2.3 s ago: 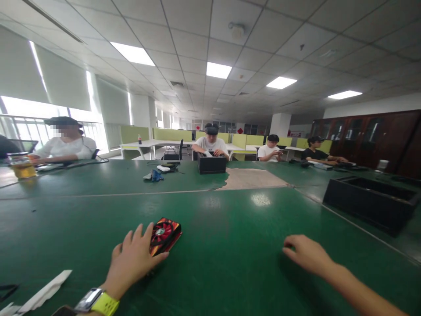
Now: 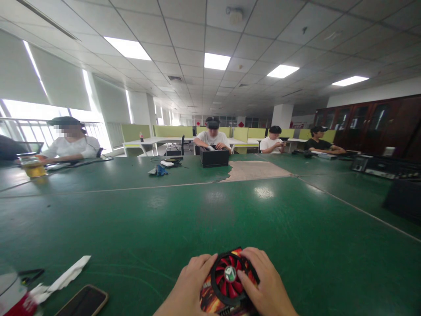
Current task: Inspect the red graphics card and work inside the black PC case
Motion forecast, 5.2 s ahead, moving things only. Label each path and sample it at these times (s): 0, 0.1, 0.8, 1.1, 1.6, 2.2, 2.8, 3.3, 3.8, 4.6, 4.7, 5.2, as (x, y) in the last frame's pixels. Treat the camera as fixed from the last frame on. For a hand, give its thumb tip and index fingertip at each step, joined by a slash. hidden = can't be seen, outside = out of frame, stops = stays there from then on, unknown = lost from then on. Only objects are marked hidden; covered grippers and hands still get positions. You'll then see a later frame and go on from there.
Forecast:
right hand: (241, 273)/(238, 257) (242, 273)/(239, 256) (245, 269)/(244, 255) (245, 266)/(245, 254) (247, 315)/(243, 250) (257, 304)/(242, 258) (263, 300)/(254, 276) (260, 302)/(259, 287) (265, 300)/(263, 293) (261, 299)/(258, 284) (262, 299)/(260, 287) (259, 299)/(252, 280)

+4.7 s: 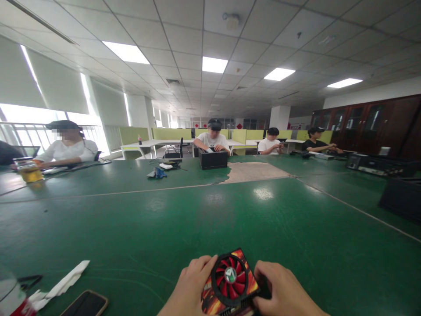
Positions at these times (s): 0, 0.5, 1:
right hand: (262, 300)/(261, 288) (260, 300)/(252, 281) (304, 267)/(304, 250)

